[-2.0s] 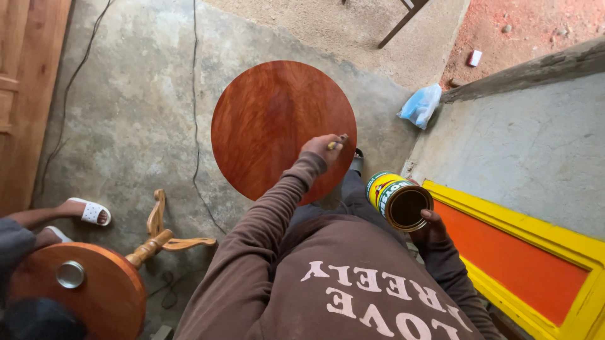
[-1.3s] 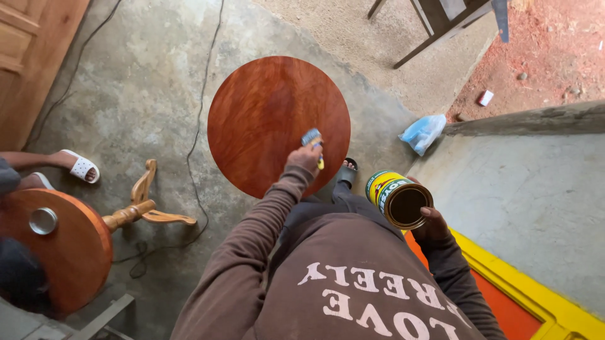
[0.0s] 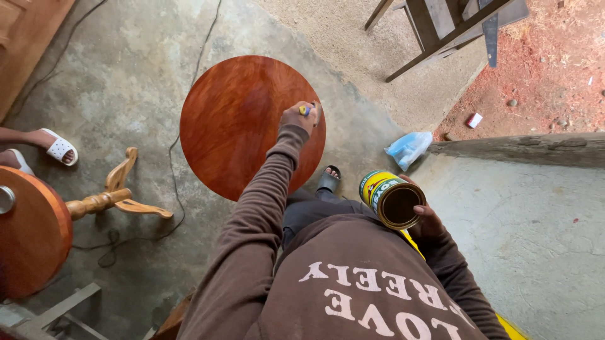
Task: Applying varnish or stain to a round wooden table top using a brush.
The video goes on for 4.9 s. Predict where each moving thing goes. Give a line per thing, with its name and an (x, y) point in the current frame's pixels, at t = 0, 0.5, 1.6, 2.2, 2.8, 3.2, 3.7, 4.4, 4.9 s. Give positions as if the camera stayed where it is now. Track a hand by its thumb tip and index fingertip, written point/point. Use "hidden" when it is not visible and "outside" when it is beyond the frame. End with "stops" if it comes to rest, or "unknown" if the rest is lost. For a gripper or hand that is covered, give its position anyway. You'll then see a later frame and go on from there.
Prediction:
yellow-handled paintbrush: (309, 110) (306, 104) (301, 113) (291, 119) (320, 149) (288, 133) (302, 154) (281, 139) (272, 143)
left hand: (314, 109)/(311, 107) (307, 100)/(304, 100) (300, 107)/(296, 107) (291, 118)/(287, 117) (322, 155)/(321, 148) (288, 133)/(285, 128) (307, 161)/(305, 154) (283, 142)/(280, 137) (273, 145)/(269, 139)
right hand: (416, 208)/(399, 176) (416, 207)/(400, 176) (414, 204)/(399, 173) (413, 203)/(397, 172) (412, 203)/(394, 171) (411, 203)/(394, 171) (409, 201)/(392, 170) stops

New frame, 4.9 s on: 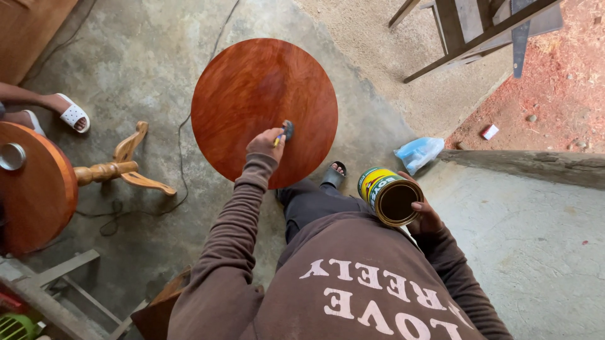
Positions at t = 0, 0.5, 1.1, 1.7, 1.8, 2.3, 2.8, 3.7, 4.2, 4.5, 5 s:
yellow-handled paintbrush: (284, 134) (319, 166) (312, 149) (316, 156) (312, 146) (321, 181) (300, 138) (305, 154) (306, 147) (321, 155) (296, 99)
open yellow varnish can: (390, 196) (392, 190) (399, 198) (404, 208) (405, 210) (400, 206) (394, 205) stops
left hand: (284, 136)/(281, 130) (320, 171)/(319, 164) (315, 156)/(313, 152) (318, 159)/(317, 152) (313, 150)/(312, 143) (321, 183)/(322, 178) (303, 145)/(303, 139) (305, 160)/(305, 154) (310, 155)/(309, 149) (324, 160)/(323, 156) (300, 104)/(298, 98)
right hand: (414, 205)/(398, 173) (416, 199)/(400, 170) (423, 210)/(411, 178) (428, 222)/(418, 190) (429, 225)/(418, 192) (424, 218)/(412, 187) (417, 216)/(404, 185) (413, 217)/(401, 187) (414, 217)/(402, 186) (413, 218)/(401, 187) (417, 221)/(406, 192)

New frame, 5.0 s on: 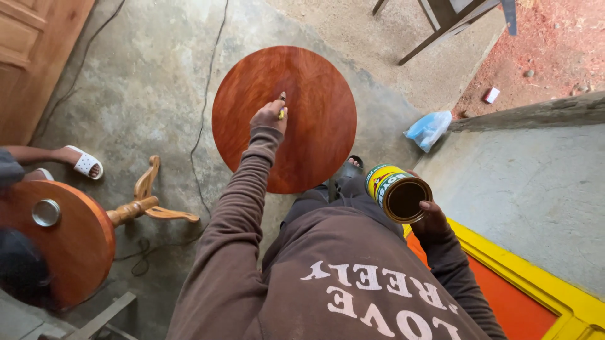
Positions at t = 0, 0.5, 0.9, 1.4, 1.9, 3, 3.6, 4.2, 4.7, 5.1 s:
yellow-handled paintbrush: (282, 106) (329, 135) (302, 120) (296, 109) (310, 111) (296, 102) (287, 100) (288, 103) (284, 96) (285, 108)
open yellow varnish can: (398, 194) (395, 188) (397, 178) (412, 158) (415, 141) (417, 130) stops
left hand: (287, 110)/(283, 105) (332, 138)/(330, 135) (306, 121)/(303, 118) (299, 108)/(297, 100) (314, 110)/(311, 107) (299, 101)/(296, 97) (285, 95)/(283, 96) (283, 96)/(282, 100) (282, 91)/(281, 94) (277, 91)/(276, 99)
right hand: (422, 202)/(407, 176) (419, 195)/(404, 171) (423, 184)/(407, 162) (440, 159)/(417, 139) (443, 139)/(418, 120) (444, 124)/(416, 111) (441, 132)/(418, 110) (442, 121)/(414, 107) (442, 120)/(414, 107) (441, 128)/(418, 107)

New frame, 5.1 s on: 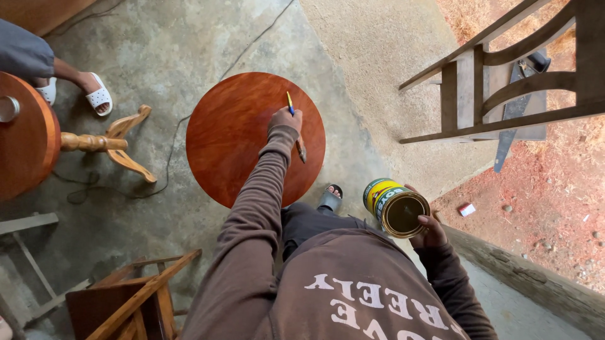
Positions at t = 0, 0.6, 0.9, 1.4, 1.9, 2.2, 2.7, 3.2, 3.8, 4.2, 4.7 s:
yellow-handled paintbrush: (296, 127) (288, 120) (320, 139) (346, 128) (337, 180) (359, 148) (365, 130) (320, 193) (361, 137) (351, 144) (325, 189)
open yellow varnish can: (396, 208) (395, 205) (394, 208) (395, 215) (397, 221) (398, 222) (401, 223) (398, 217) (396, 220) stops
left hand: (297, 109)/(293, 115) (298, 116)/(293, 118) (329, 147)/(327, 138) (348, 129)/(355, 121) (338, 185)/(342, 183) (361, 153)/(361, 149) (367, 131)/(372, 126) (316, 198)/(326, 197) (362, 140)/(363, 138) (350, 152)/(354, 150) (323, 192)/(327, 191)
right hand: (414, 221)/(405, 192) (418, 217)/(406, 190) (416, 221)/(406, 193) (417, 230)/(408, 202) (419, 237)/(411, 207) (418, 241)/(412, 208) (421, 242)/(415, 208) (419, 233)/(411, 204) (418, 236)/(411, 206) (416, 237)/(410, 210) (413, 234)/(407, 206)

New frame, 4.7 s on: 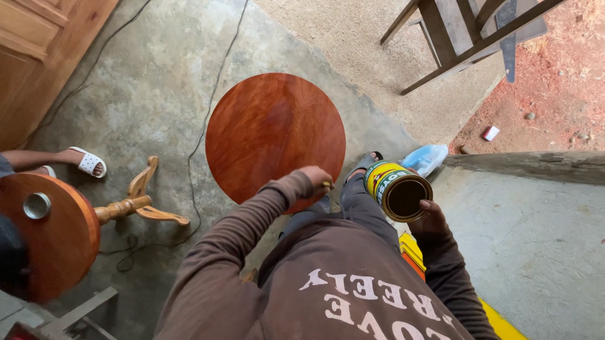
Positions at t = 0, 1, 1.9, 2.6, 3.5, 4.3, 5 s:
yellow-handled paintbrush: (327, 186) (310, 107) (308, 210) (324, 156) (307, 135) (299, 142) (302, 188)
open yellow varnish can: (398, 192) (399, 193) (391, 193) (394, 202) (391, 203) (389, 197) (379, 194)
left hand: (327, 190)/(331, 187) (313, 112)/(317, 101) (309, 214)/(311, 210) (326, 165)/(330, 160) (310, 141)/(312, 136) (305, 151)/(305, 142) (307, 197)/(307, 190)
right hand: (423, 199)/(408, 173) (424, 204)/(409, 177) (415, 201)/(399, 174) (419, 210)/(404, 184) (415, 209)/(400, 184) (413, 203)/(397, 178) (403, 201)/(386, 178)

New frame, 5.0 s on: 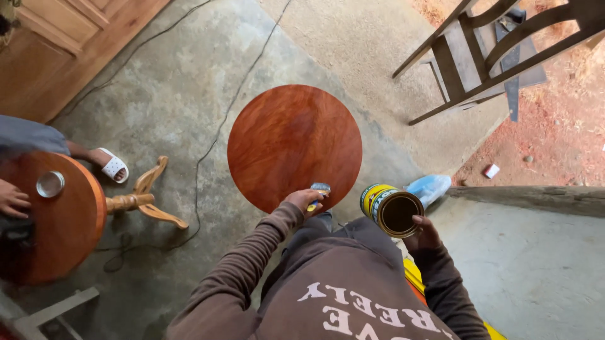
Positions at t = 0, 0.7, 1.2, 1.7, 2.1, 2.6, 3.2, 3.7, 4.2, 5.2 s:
yellow-handled paintbrush: (317, 196) (320, 192) (327, 173) (342, 136) (330, 195) (328, 213) (334, 183) (343, 136) (321, 194) (332, 139)
open yellow varnish can: (391, 211) (391, 217) (387, 222) (387, 234) (386, 230) (383, 228) (381, 239) (384, 241) (385, 232) (386, 235)
left hand: (320, 205)/(321, 200) (324, 198)/(325, 191) (327, 179)/(331, 175) (344, 135)/(348, 131) (325, 205)/(334, 200) (329, 221)/(332, 217) (338, 188)/(337, 185) (344, 139)/(347, 133) (321, 207)/(323, 200) (336, 143)/(337, 138)
right hand: (415, 219)/(400, 197) (416, 220)/(401, 204) (409, 234)/(399, 212) (408, 244)/(398, 226) (408, 243)/(399, 222) (404, 242)/(395, 223) (402, 255)/(392, 235) (405, 254)/(397, 233) stops

